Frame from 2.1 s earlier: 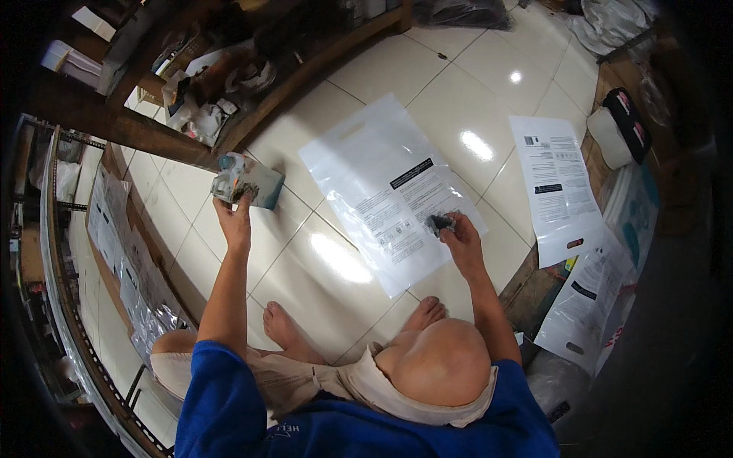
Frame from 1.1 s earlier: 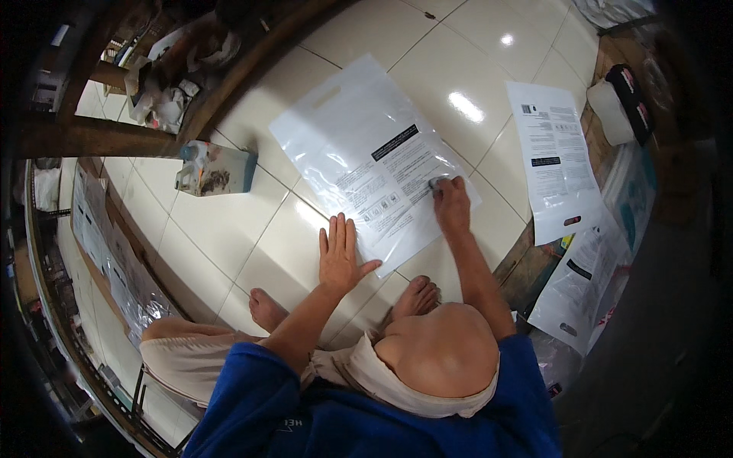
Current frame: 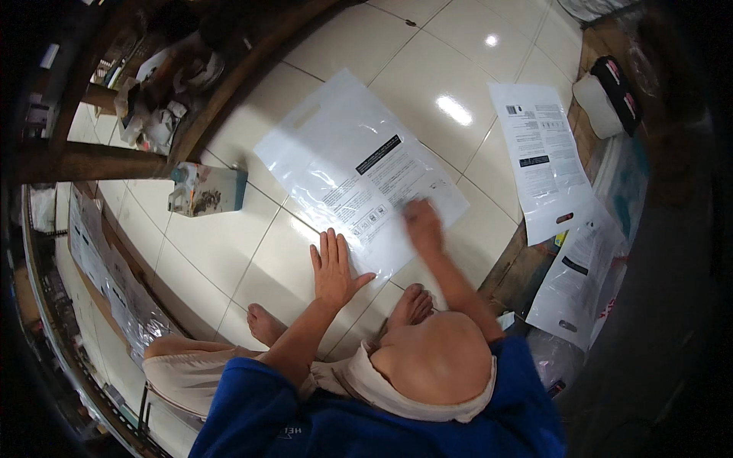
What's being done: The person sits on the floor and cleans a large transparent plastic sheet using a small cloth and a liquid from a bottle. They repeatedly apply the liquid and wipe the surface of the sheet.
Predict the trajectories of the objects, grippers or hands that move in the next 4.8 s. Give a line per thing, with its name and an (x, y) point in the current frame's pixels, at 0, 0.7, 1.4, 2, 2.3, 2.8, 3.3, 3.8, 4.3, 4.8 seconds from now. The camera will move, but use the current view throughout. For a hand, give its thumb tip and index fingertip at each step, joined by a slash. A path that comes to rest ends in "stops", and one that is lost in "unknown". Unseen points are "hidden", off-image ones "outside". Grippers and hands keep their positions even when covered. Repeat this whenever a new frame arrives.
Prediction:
small dark ink-stained cloth: (410, 207) (397, 190) (354, 225) (355, 212) (376, 194) (343, 225) (336, 224) (352, 200) (366, 176) (360, 176)
large translucent white plastic bag: (361, 172) (353, 176) (354, 177) (354, 176) (356, 177) (348, 181) (351, 181) (357, 181) stops
right hand: (400, 219)/(402, 210) (395, 196)/(397, 192) (364, 229)/(362, 224) (361, 217)/(360, 212) (373, 208)/(372, 203) (354, 222)/(353, 215) (348, 222)/(347, 215) (362, 204)/(361, 199) (369, 184)/(369, 180) (361, 185)/(362, 182)

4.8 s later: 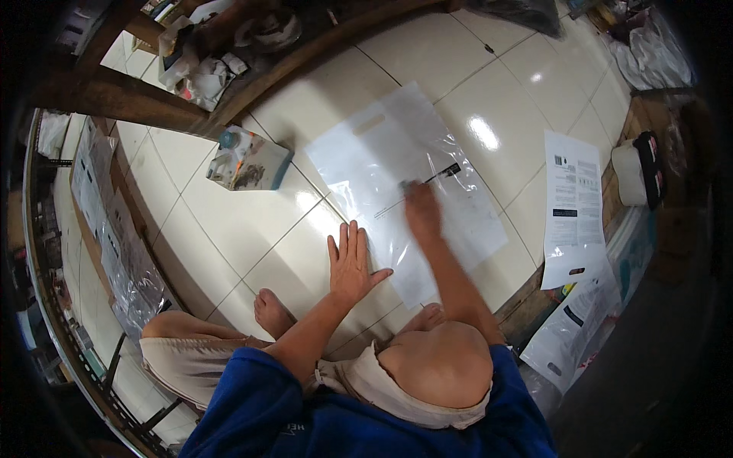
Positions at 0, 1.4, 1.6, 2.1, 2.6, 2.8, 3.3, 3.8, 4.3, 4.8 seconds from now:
small dark ink-stained cloth: (408, 187) (424, 197) (421, 193) (447, 172) (434, 163) (436, 176) (444, 173) (472, 240) (452, 243) (518, 318)
large translucent white plastic bag: (407, 192) (400, 202) (402, 202) (401, 203) (397, 202) (399, 204) (398, 201) (397, 204) (408, 211) (408, 211)
left hand: (389, 272)/(358, 230) (378, 278)/(350, 237) (381, 275)/(353, 235) (378, 277)/(350, 238) (403, 188)/(410, 162) (407, 191)/(415, 165) (402, 187)/(413, 160) (403, 188)/(413, 161) (433, 221)/(434, 211) (393, 226)/(396, 221)
right hand: (407, 195)/(409, 192) (421, 207)/(426, 199) (429, 200)/(432, 193) (447, 181)/(450, 178) (442, 170)/(442, 166) (444, 183)/(442, 179) (451, 179)/(451, 177) (477, 244)/(474, 234) (468, 236)/(462, 230) (527, 313)/(524, 309)

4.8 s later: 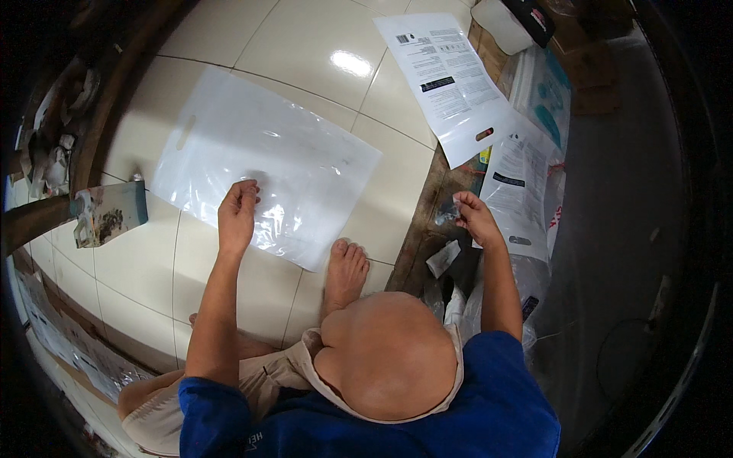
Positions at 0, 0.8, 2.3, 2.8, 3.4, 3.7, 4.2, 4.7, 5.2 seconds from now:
stained plastic jug of blue liquid: (111, 213) (111, 213) (134, 183) (132, 220) (116, 192) (115, 197) (133, 187) (96, 228) (94, 230)
small pale blue-white cloth: (443, 258) (397, 234) (196, 129) (212, 144) (214, 130) (207, 140) (206, 130) (314, 153) (319, 186)
large translucent white plastic bag: (266, 166) (266, 166) (266, 166) (266, 166) (266, 166) (266, 166) (266, 166) (266, 166) (246, 156)
left hand: (251, 189)/(256, 183) (268, 197)/(269, 190) (149, 204)/(116, 181) (166, 206)/(151, 162) (152, 170)/(155, 129) (150, 185)/(147, 139) (139, 203)/(115, 180) (106, 234)/(91, 242) (270, 225)/(238, 200)
right hand: (454, 202)/(449, 199) (409, 230)/(410, 222) (210, 130)/(213, 121) (222, 146)/(220, 147) (222, 132)/(216, 126) (218, 129)/(214, 131) (226, 119)/(227, 124) (320, 152)/(314, 143) (326, 185)/(317, 170)

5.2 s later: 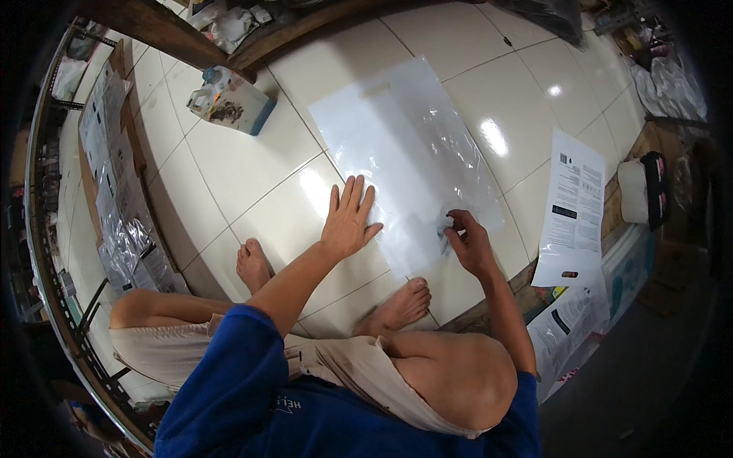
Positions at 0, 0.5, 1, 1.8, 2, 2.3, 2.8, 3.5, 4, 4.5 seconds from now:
small pale blue-white cloth: (447, 230) (421, 225) (393, 254) (354, 140) (401, 233) (360, 173) (376, 118) (386, 221) (394, 177) (348, 134)
left hand: (378, 225)/(369, 187) (390, 279)/(400, 254) (389, 297)/(403, 276) (392, 299)/(407, 277) (393, 299)/(408, 277) (393, 304)/(410, 281) (395, 304)/(411, 279) (388, 294)/(398, 273) (397, 287)/(408, 262) (400, 288)/(408, 265)
right hand: (448, 232)/(449, 215) (430, 239)/(425, 228) (409, 263)/(400, 253) (373, 152)/(361, 152) (413, 236)/(401, 231) (379, 180)/(367, 177) (385, 128)/(382, 122) (402, 229)/(392, 223) (407, 188)/(397, 186) (367, 141)/(357, 139)

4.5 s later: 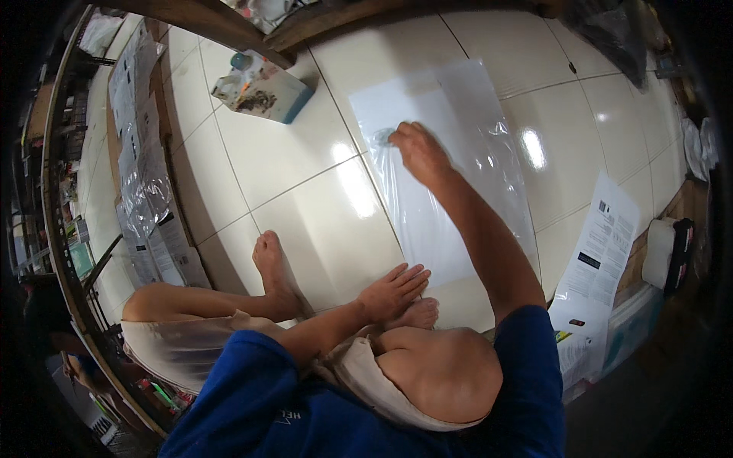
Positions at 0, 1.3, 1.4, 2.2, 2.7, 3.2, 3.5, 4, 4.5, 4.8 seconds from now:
small pale blue-white cloth: (386, 137) (413, 275) (407, 274) (435, 245) (423, 245) (522, 228) (502, 244) (501, 170) (501, 228) (494, 139)
left hand: (411, 303)/(424, 282) (407, 288)/(402, 242) (407, 288)/(402, 242) (411, 284)/(401, 238) (412, 283)/(400, 236) (403, 284)/(398, 238) (461, 305)/(483, 279) (471, 303)/(488, 274) stops
right hand: (405, 149)/(395, 144) (426, 288)/(421, 276) (419, 289)/(415, 279) (445, 259)/(443, 254) (440, 256)/(437, 248) (522, 241)/(523, 231) (511, 258)/(507, 248) (511, 182)/(504, 174) (515, 237)/(510, 227) (505, 155)/(499, 145)

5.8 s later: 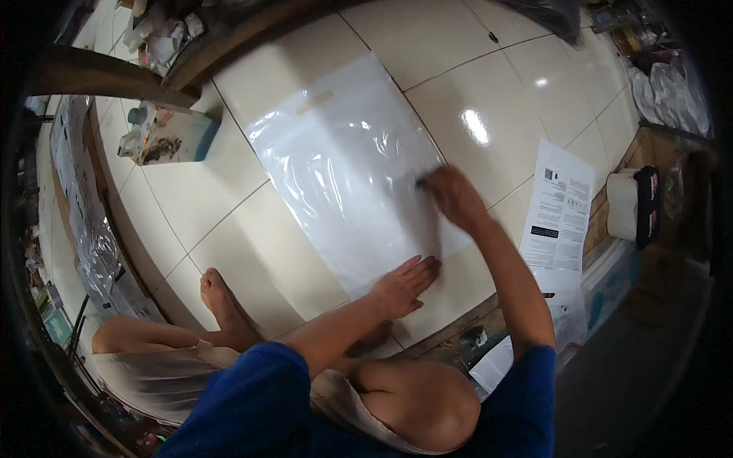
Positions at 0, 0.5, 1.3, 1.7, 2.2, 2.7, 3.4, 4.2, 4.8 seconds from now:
small pale blue-white cloth: (421, 182) (396, 112) (390, 100) (391, 246) (389, 103) (361, 124) (331, 157) (344, 168) (349, 168)
large translucent white plastic bag: (362, 173) (364, 174) (366, 174) (360, 172) (363, 172) (363, 175) (362, 178) (367, 190) (364, 189)
left hand: (424, 304)/(437, 272) (425, 308)/(440, 274) (429, 308)/(442, 274) (415, 302)/(427, 278) (416, 301)/(431, 272) (414, 302)/(431, 274) (393, 286)/(403, 259) (395, 300)/(408, 271) (395, 301)/(408, 269)
right hand: (435, 191)/(426, 184) (406, 124)/(397, 117) (400, 108)/(391, 104) (404, 248)/(394, 243) (398, 119)/(388, 112) (367, 132)/(362, 128) (344, 162)/(337, 158) (358, 178)/(350, 173) (367, 178)/(355, 172)

